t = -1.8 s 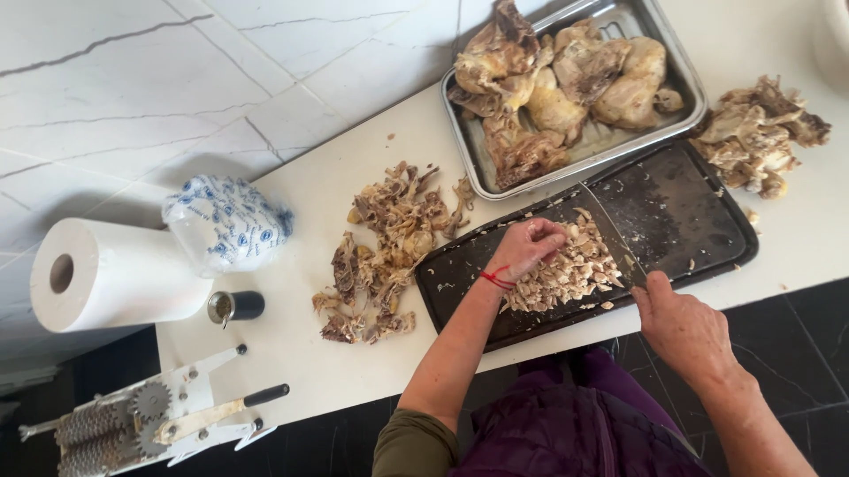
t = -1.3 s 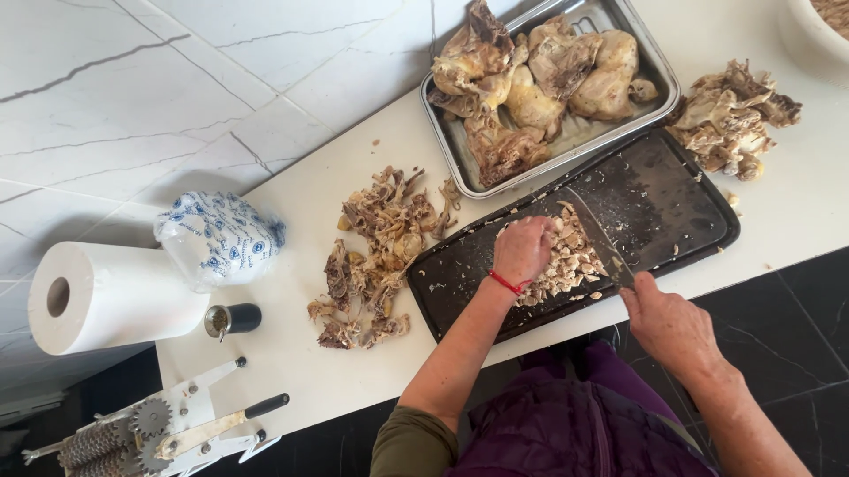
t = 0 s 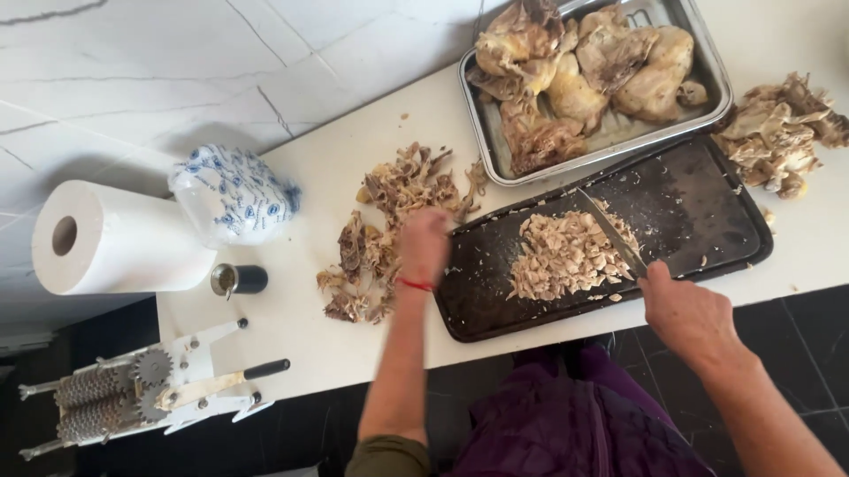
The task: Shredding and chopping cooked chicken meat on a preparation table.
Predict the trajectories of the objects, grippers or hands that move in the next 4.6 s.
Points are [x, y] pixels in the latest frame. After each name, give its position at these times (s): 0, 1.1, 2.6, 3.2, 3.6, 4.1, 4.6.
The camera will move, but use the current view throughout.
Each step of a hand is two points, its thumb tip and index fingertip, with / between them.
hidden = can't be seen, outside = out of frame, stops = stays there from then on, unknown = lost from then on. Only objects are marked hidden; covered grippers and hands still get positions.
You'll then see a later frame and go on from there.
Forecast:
large kitchen knife: [621, 244] [606, 246] [570, 253] [615, 248] [595, 256] [622, 237] [682, 250]
batch of chopped chicken: [570, 253] [587, 254] [584, 259] [574, 263] [578, 258] [572, 262] [600, 301]
left hand: [437, 218]/[449, 219] [581, 232]/[579, 228] [554, 245]/[543, 235] [543, 229]/[557, 215] [536, 237]/[535, 235] [547, 250]/[548, 237] [536, 280]/[539, 275]
right hand: [643, 286]/[664, 286] [635, 297]/[638, 287] [603, 301]/[603, 294] [642, 291]/[655, 291] [633, 306]/[642, 302] [641, 285]/[665, 284] [689, 304]/[712, 275]

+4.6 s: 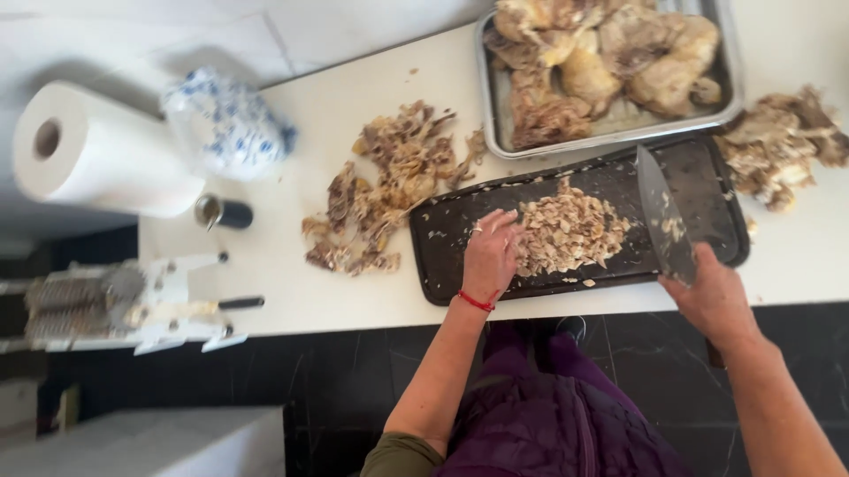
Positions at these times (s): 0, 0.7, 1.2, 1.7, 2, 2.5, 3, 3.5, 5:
large kitchen knife: [666, 225] [619, 267] [738, 264] outside outside outside outside outside outside
black cutting board: [578, 221] [578, 221] [604, 237] [835, 196] outside outside outside outside [639, 190]
batch of chopped chicken: [570, 232] [570, 232] [570, 232] outside outside outside outside outside hidden
left hand: [516, 234]/[520, 230] [503, 336]/[500, 330] [571, 285]/[569, 284] [720, 263]/[727, 261] outside outside outside outside [589, 277]/[590, 265]
right hand: [662, 279]/[690, 253] [637, 318]/[657, 300] [726, 334]/[771, 308] outside outside outside outside outside outside

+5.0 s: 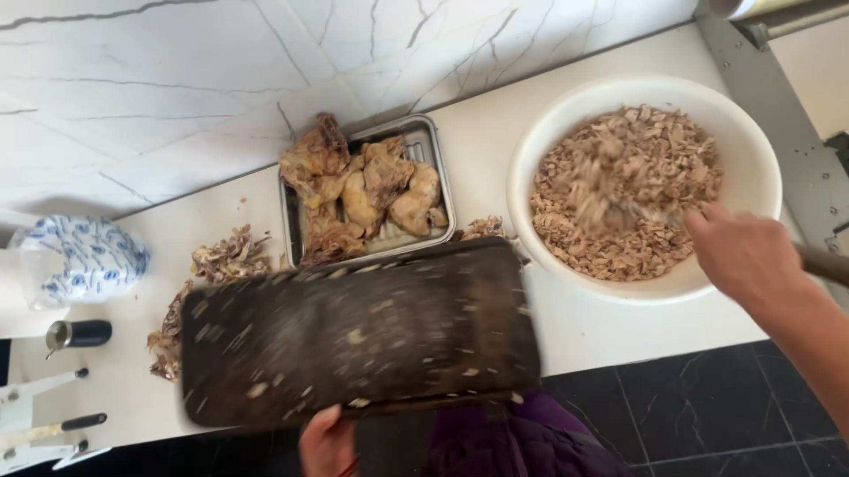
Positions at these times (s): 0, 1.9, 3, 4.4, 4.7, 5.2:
black cutting board: [361, 334] [341, 321] stops
large cooked chicken piece: [386, 171] [386, 171] [399, 167] [329, 320] [327, 331] [325, 322]
left hand: [329, 408]/[336, 396] [324, 377]/[346, 381] [309, 308]/[306, 294] [310, 301]/[326, 289] [300, 311]/[320, 302] [301, 305]/[328, 305]
right hand: [720, 233]/[723, 225] [489, 228]/[496, 217] [395, 174]/[423, 161] [325, 306]/[312, 275] [338, 300]/[323, 284] [442, 264]/[455, 238]

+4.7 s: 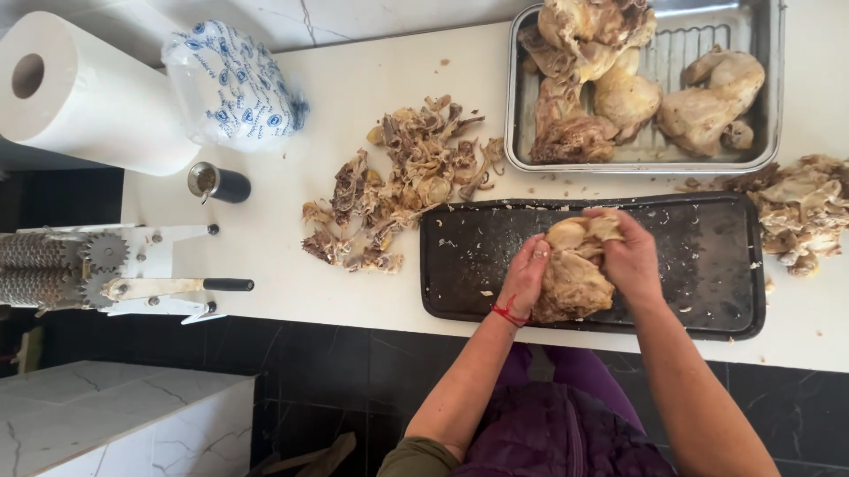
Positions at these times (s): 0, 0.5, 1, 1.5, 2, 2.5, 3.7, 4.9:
large cooked chicken piece: [573, 272] [567, 261] [565, 263] [582, 268] [583, 250] [577, 242] [579, 251] [568, 242]
left hand: [544, 241]/[552, 234] [540, 234]/[576, 241] [536, 224]/[583, 223] [560, 229]/[590, 216] [554, 223]/[591, 225] [552, 218]/[586, 200] [572, 226]/[557, 214] [576, 251]/[561, 216]
right hand: [603, 238]/[586, 214] [774, 220]/[829, 189] [601, 236]/[604, 224] [561, 295]/[587, 248] [575, 298]/[574, 286] [779, 218]/[830, 195] [623, 280]/[625, 273] [590, 265]/[611, 238]

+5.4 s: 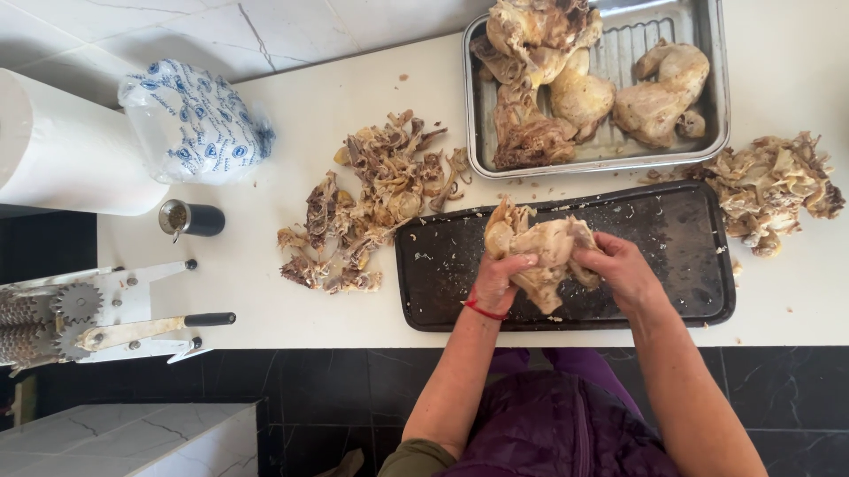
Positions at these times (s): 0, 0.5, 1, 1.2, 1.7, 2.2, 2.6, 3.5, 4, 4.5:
large cooked chicken piece: [536, 252] [479, 258] [470, 257] stops
small piece of chicken meat: hidden [592, 247] [576, 255] [571, 241] [567, 239] [561, 243] [548, 238] [544, 234] [536, 235] [543, 239]
left hand: [531, 259]/[518, 211] [496, 252]/[467, 225] [572, 237]/[594, 228] [565, 233]/[583, 224] [561, 239]/[572, 223] [553, 240]/[566, 229] [537, 231]/[554, 215] [530, 229]/[546, 206] [515, 226]/[536, 207] [521, 228]/[550, 215]
right hand: [577, 253]/[571, 242] [597, 247]/[582, 237] [587, 249]/[589, 234] [581, 271]/[601, 247] [575, 269]/[585, 254] [577, 262]/[577, 250] [589, 263]/[584, 257] [564, 264]/[570, 257] [566, 269]/[571, 261] [561, 263]/[564, 262]

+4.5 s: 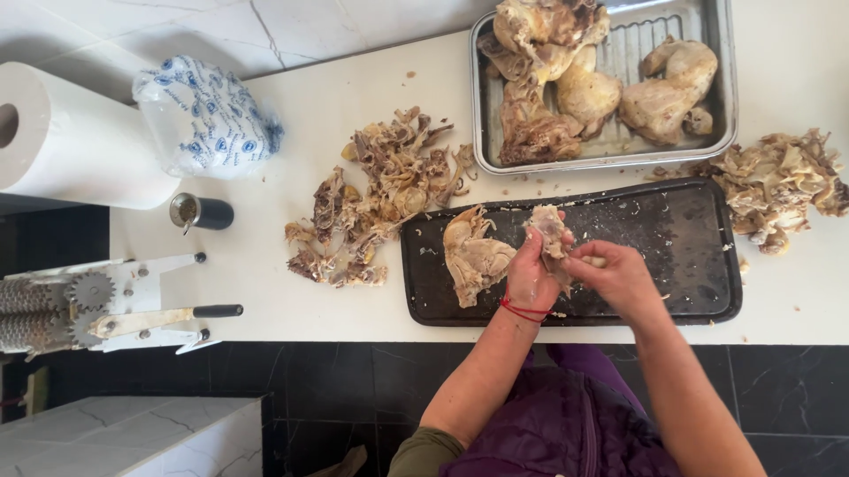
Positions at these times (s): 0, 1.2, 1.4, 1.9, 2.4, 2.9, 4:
small piece of chicken meat: [550, 238] [584, 243] [579, 249] [578, 244] [573, 249] [573, 253] [586, 246]
left hand: [529, 227]/[558, 215] [572, 271]/[570, 218] [581, 276]/[576, 226] [571, 250]/[585, 243] [560, 240]/[576, 257] [563, 238]/[586, 249] [564, 241]/[578, 222]
right hand: [569, 263]/[572, 261] [581, 252]/[593, 229] [595, 255]/[594, 238] [582, 254]/[595, 233] [573, 254]/[586, 235] [591, 247]/[594, 237] [618, 228]/[623, 222]

